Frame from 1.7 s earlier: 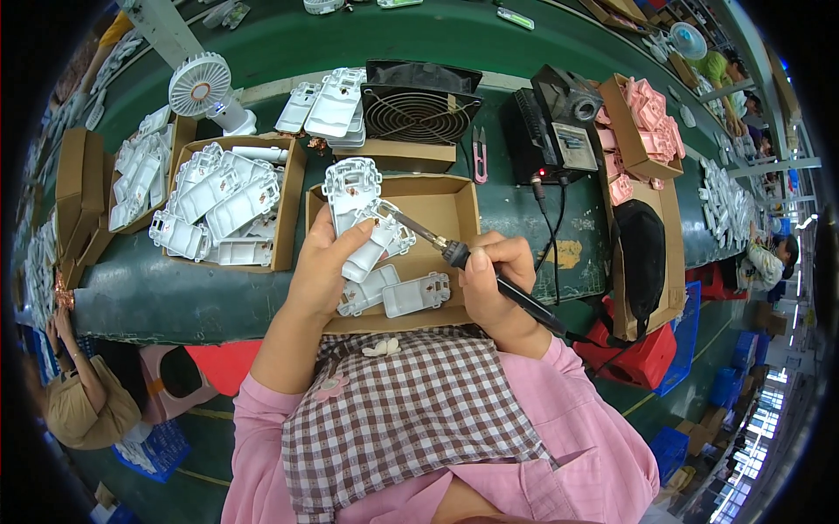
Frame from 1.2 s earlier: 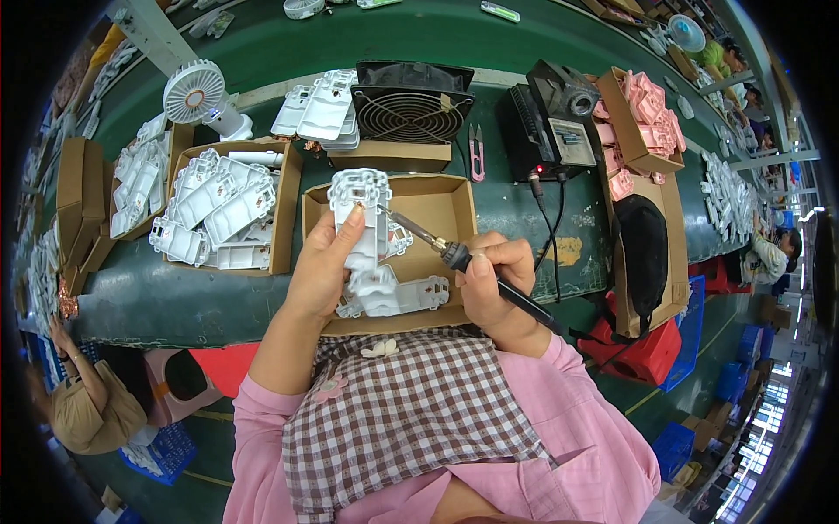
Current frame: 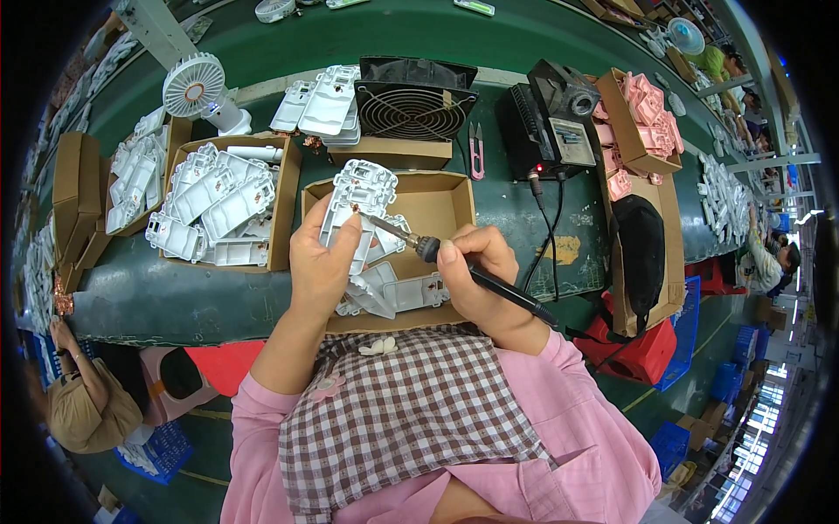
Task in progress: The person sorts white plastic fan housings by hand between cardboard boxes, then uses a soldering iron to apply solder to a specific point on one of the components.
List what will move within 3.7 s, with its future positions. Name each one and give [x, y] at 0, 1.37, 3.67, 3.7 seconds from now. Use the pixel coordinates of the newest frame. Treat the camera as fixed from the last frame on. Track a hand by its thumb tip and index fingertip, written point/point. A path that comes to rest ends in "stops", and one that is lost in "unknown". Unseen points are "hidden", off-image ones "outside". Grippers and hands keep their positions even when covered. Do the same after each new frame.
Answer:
black soldering iron: [452, 262] [453, 260] [459, 245] [459, 245]
right hand: [438, 249]/[455, 251] [437, 246]/[454, 248] [465, 235]/[461, 239] [465, 235]/[461, 239]

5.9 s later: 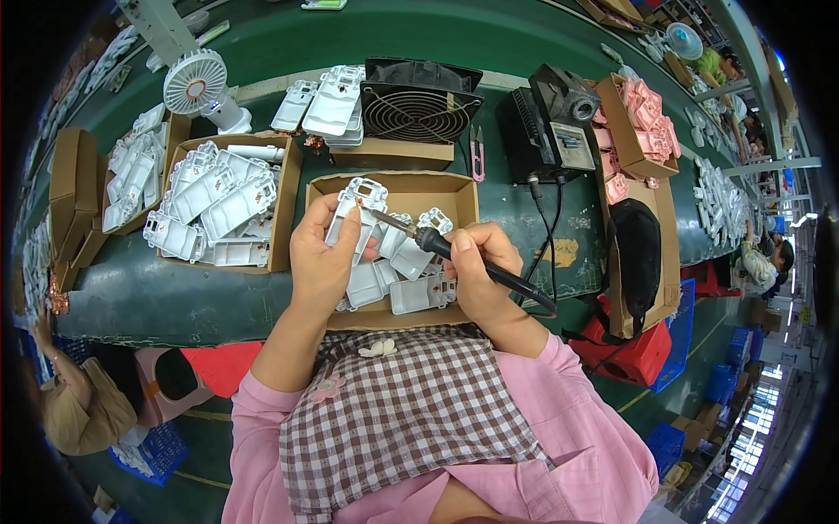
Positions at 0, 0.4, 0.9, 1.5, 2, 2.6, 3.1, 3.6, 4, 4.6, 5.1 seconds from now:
black soldering iron: [454, 252] [454, 252] [457, 250] [454, 251] [473, 251] [467, 243] [467, 247] [457, 260] [459, 261] [455, 250] [457, 249]
bunch of white plastic fan housings: [355, 219] [356, 219] [354, 220] [360, 223] [368, 230] [372, 268] stops
bunch of white plastic fan housings: [201, 199] [201, 199] [201, 199] [201, 199] [201, 199] [178, 217] [189, 185] [179, 192] [178, 189] [239, 196] [237, 210]
left hand: [356, 211]/[361, 203] [357, 212]/[361, 203] [357, 211]/[363, 196] [362, 215]/[371, 201] [368, 230]/[369, 213] [181, 231]/[150, 231] [174, 207]/[171, 180] [177, 211]/[167, 194] [180, 203]/[163, 188] [238, 232]/[228, 191] [238, 237]/[222, 198]
right hand: [454, 240]/[453, 244] [454, 238]/[453, 242] [462, 236]/[456, 242] [454, 237]/[452, 241] [482, 236]/[477, 244] [471, 224]/[463, 234] [470, 227]/[460, 237] [441, 243]/[439, 253] [441, 241]/[440, 252] [448, 233]/[443, 241] [455, 230]/[451, 239]

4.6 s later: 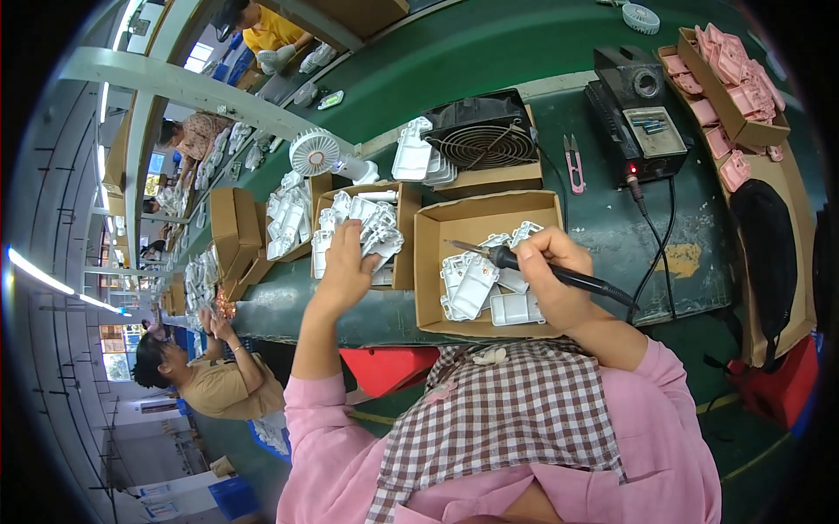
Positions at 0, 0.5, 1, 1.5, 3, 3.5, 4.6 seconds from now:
black soldering iron: [532, 266] [537, 265] [539, 268] [550, 260] hidden [535, 269] [534, 268]
bunch of white plastic fan housings: [375, 231] [372, 243] [371, 246] [397, 248] [450, 233] stops
left hand: [373, 259]/[361, 228] [371, 263]/[356, 234] [370, 268]/[356, 231] [388, 266]/[406, 220] [464, 246]/[449, 217] stops
right hand: [521, 250]/[523, 258] [531, 247]/[532, 256] [536, 248]/[537, 259] [558, 244]/[553, 248] unknown

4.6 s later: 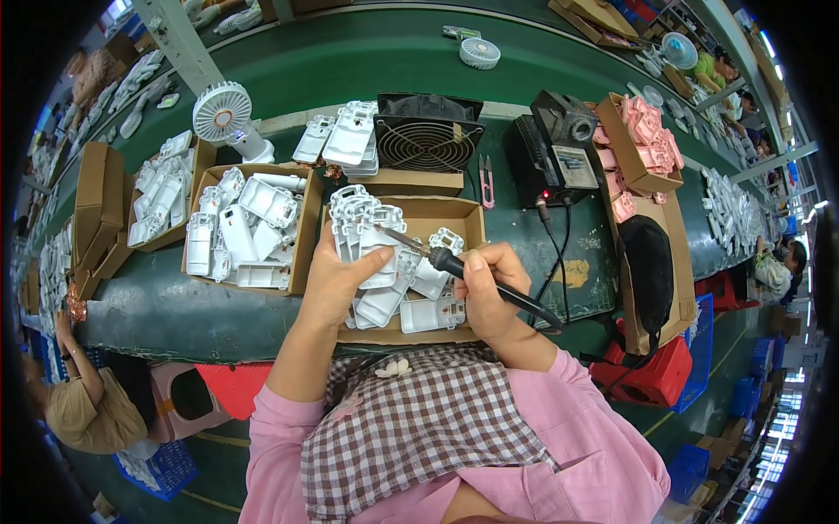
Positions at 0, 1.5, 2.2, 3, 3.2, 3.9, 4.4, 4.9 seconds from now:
left hand: [389, 251]/[367, 216] [375, 238]/[366, 216] [378, 242]/[368, 220] [381, 246]/[371, 224] [371, 241]/[375, 223] stops
right hand: [467, 260]/[467, 265] [468, 253]/[466, 264] [476, 251]/[471, 261] [471, 252]/[467, 262] [486, 253]/[478, 261] [486, 264]/[480, 264] [471, 256]/[467, 263] [468, 254]/[464, 264]

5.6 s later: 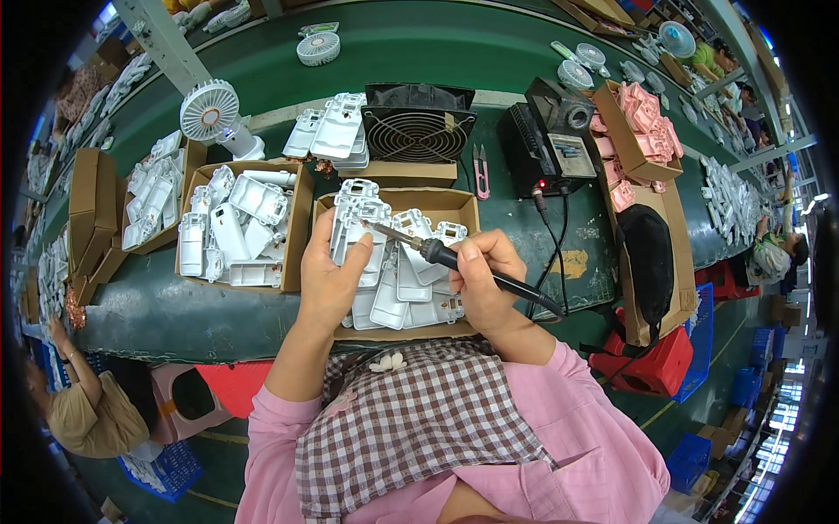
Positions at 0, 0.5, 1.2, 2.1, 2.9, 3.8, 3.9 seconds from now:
bunch of white plastic fan housings: [359, 227] [358, 228] [344, 224] [349, 226] [353, 229] [346, 245] [346, 245]
left hand: [368, 239]/[358, 211] [367, 240]/[357, 212] [350, 235]/[348, 215] [354, 236]/[355, 221] [359, 238]/[357, 220] [349, 234]/[359, 223] [350, 234]/[359, 223]

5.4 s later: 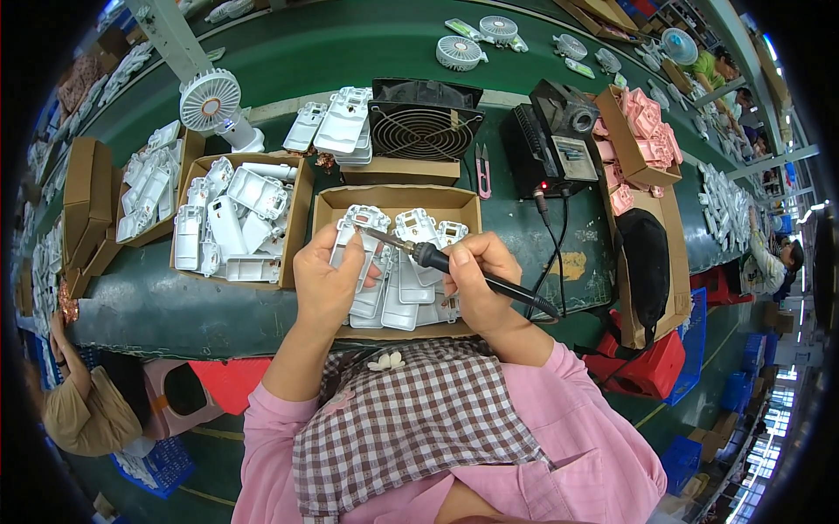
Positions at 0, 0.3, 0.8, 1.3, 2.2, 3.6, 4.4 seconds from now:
bunch of white plastic fan housings: [357, 244] [358, 243] [372, 283] stops
bunch of white plastic fan housings: [190, 233] [190, 233] [190, 233] [192, 226] [200, 203] [196, 270] [206, 240]
left hand: [359, 235]/[367, 223] [360, 236]/[370, 228] [307, 237]/[303, 223] [194, 245]/[177, 228] [200, 221]/[185, 187] [187, 289]/[194, 251] [219, 242]/[215, 224]

